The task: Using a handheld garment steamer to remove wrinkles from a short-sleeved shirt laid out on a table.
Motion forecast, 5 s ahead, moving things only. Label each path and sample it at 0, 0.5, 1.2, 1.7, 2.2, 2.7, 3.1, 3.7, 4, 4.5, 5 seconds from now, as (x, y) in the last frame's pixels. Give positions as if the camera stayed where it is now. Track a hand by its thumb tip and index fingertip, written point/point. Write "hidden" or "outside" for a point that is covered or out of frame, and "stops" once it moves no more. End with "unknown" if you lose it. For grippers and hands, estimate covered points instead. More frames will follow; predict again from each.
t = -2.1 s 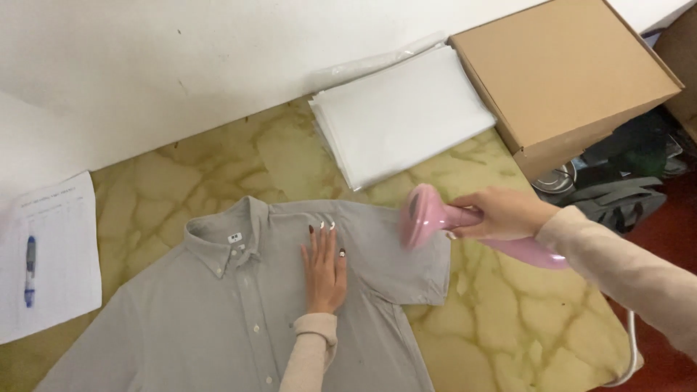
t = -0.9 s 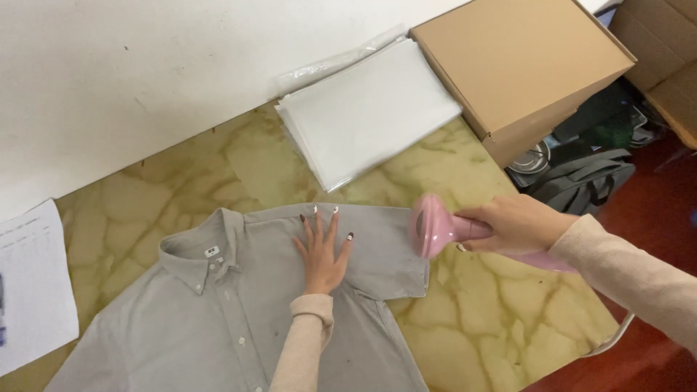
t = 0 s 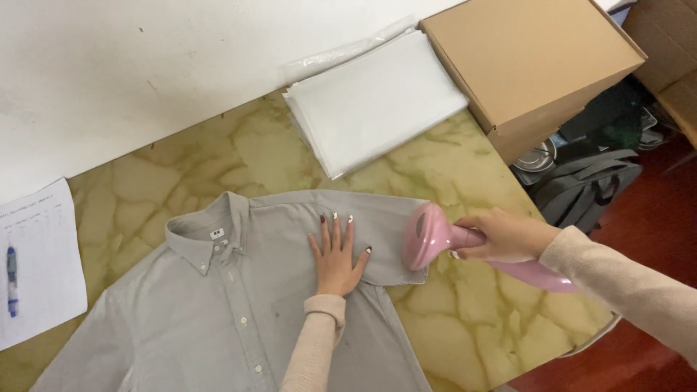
pink handheld garment steamer: (487, 245) (495, 247) (489, 241) (448, 277) (421, 332) (403, 255) (401, 277) (370, 251) (360, 225) (413, 306) (372, 247)
left hand: (368, 250)/(351, 221) (369, 250)/(352, 221) (370, 248)/(355, 217) (364, 250)/(351, 221) (360, 250)/(346, 220) (358, 251)/(343, 220) (352, 252)/(333, 222) (337, 250)/(314, 225) stops
right hand: (460, 257)/(454, 235) (467, 259)/(463, 238) (465, 227)/(462, 223) (431, 250)/(425, 256) (408, 305)/(405, 307) (394, 229)/(397, 241) (389, 251)/(389, 250) (356, 238)/(363, 219) (348, 212)/(352, 198) (391, 294)/(396, 265) (356, 234)/(359, 214)

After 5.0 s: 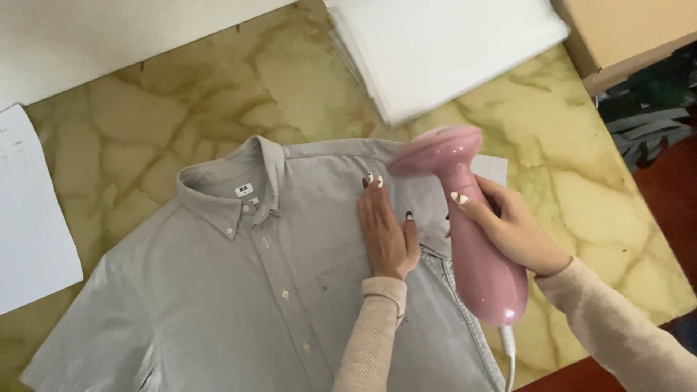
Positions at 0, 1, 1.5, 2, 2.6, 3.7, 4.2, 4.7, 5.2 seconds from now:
pink handheld garment steamer: (475, 220) (516, 269) (496, 231) (554, 292) (539, 262) (603, 324) outside outside outside
left hand: (410, 218)/(382, 185) (411, 224)/(390, 188) (414, 221)/(393, 186) (415, 221)/(398, 189) (419, 221)/(414, 192) (426, 221)/(426, 193) (379, 259)/(386, 229) (378, 286)/(389, 259) (383, 290)/(396, 267)
right hand: (457, 203)/(452, 176) (503, 237)/(491, 217) (470, 207)/(460, 189) (529, 262)/(512, 236) (523, 236)/(507, 209) (576, 279)/(556, 275) outside/(470, 370) outside/(456, 383) (457, 381)/(453, 379)

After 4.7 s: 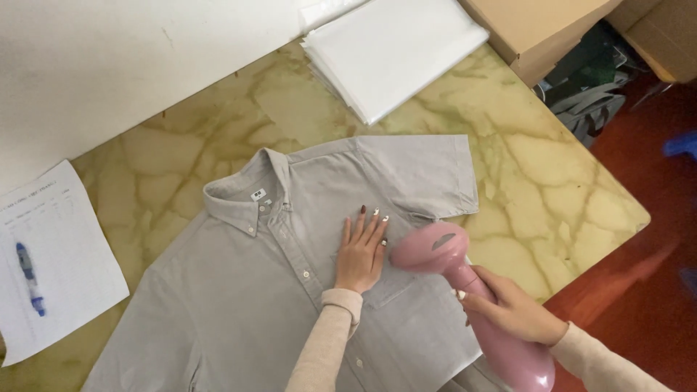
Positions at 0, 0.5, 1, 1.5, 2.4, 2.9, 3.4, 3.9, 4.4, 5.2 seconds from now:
pink handheld garment steamer: (482, 305) (480, 299) (489, 309) (500, 323) outside outside (488, 333) (478, 348) outside (389, 350)
left hand: (382, 243)/(387, 220) (387, 245)/(393, 225) (387, 246)/(396, 225) (389, 247)/(397, 228) (400, 259)/(400, 230) (395, 255)/(396, 229) (365, 299)/(363, 270) (365, 329)/(362, 298) (362, 332)/(362, 304) (321, 310)/(318, 280)
right hand: (464, 297)/(458, 294) (457, 286)/(455, 290) (463, 292)/(464, 298) (470, 302)/(475, 312) outside outside (460, 319)/(456, 304) (448, 328)/(455, 327) outside (342, 336)/(362, 327)

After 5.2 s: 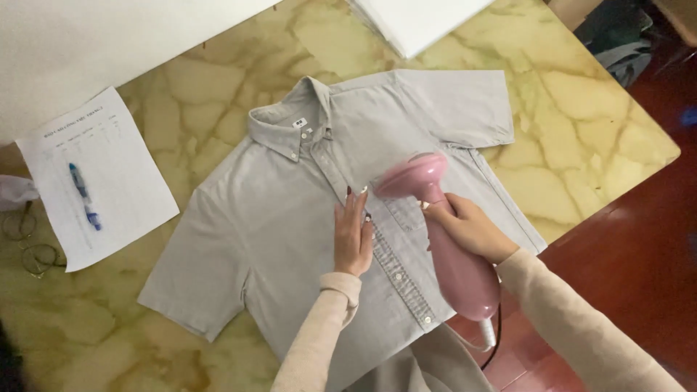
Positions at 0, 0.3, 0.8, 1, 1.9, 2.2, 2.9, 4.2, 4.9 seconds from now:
pink handheld garment steamer: (449, 231) (471, 260) (547, 357) (554, 357) (452, 270) (508, 335) (545, 279) (604, 374) (485, 249)
left hand: (368, 220)/(365, 193) (384, 209)/(390, 186) (394, 217)/(395, 193) (388, 213)/(390, 189) (369, 243)/(365, 213) (389, 252)/(388, 225) (404, 246)/(399, 214) (417, 253)/(409, 219) (398, 252)/(393, 221)
right hand: (407, 215)/(418, 219) (445, 235)/(454, 249) (516, 334)/(517, 346) (528, 340)/(526, 351) (422, 248)/(431, 250) (472, 313)/(479, 316) (523, 247)/(510, 249) (572, 343)/(571, 351) (453, 241)/(455, 233)

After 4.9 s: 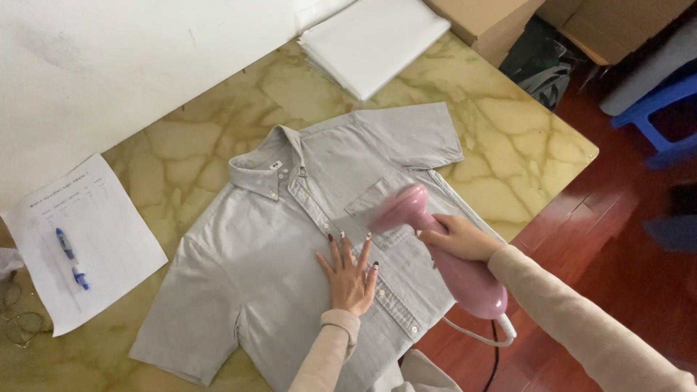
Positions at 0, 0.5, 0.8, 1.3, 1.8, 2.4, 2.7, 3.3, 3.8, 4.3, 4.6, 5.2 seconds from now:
pink handheld garment steamer: (443, 248) (560, 359) (545, 352) (402, 257) (477, 321) (548, 373) (471, 322) (490, 338) (514, 343) (395, 260) (435, 282) (562, 387)
left hand: (376, 267)/(367, 240) (382, 271)/(378, 246) (359, 260)/(346, 234) (335, 260)/(326, 235) (378, 276)/(378, 256) (410, 299)/(404, 267) (369, 287)/(367, 260) (386, 292)/(388, 268) (362, 276)/(354, 249) (342, 261)/(329, 234) (354, 261)/(349, 236) (420, 282)/(399, 249)
right hand: (415, 245)/(418, 239) (532, 346)/(525, 346) (501, 330)/(521, 341) (379, 244)/(383, 237) (452, 303)/(454, 306) (518, 359)/(531, 371) (447, 297)/(451, 307) (464, 321)/(469, 332) (484, 323)/(486, 330) (360, 249)/(370, 248) (409, 264)/(415, 273) (534, 365)/(542, 379)

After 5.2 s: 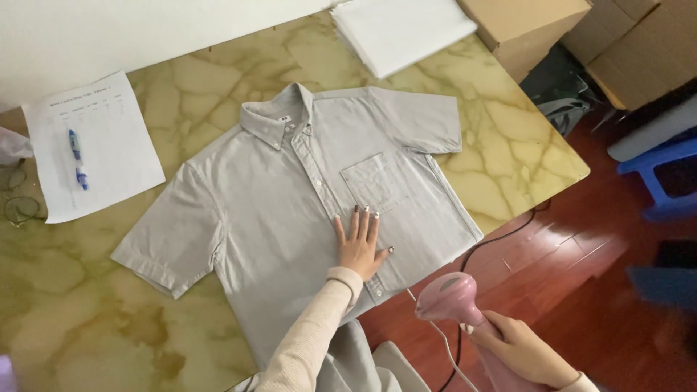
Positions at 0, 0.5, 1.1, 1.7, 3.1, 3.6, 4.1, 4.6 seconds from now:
pink handheld garment steamer: (490, 348) (405, 242) (348, 142) (344, 114) (419, 173) (479, 261) (507, 264) (453, 180)
left hand: (389, 251)/(376, 217) (330, 206)/(320, 183) (316, 169)/(305, 144) (321, 168)/(309, 144) (328, 172)/(324, 147) (388, 209)/(382, 180) (388, 210)/(383, 182) (375, 196)/(373, 173)
right hand: (470, 326)/(475, 341) (376, 234)/(381, 227) (326, 131)/(333, 135) (322, 99)/(330, 107) (404, 155)/(401, 168) (454, 243)/(457, 258) (487, 246)/(494, 262) (431, 166)/(431, 176)

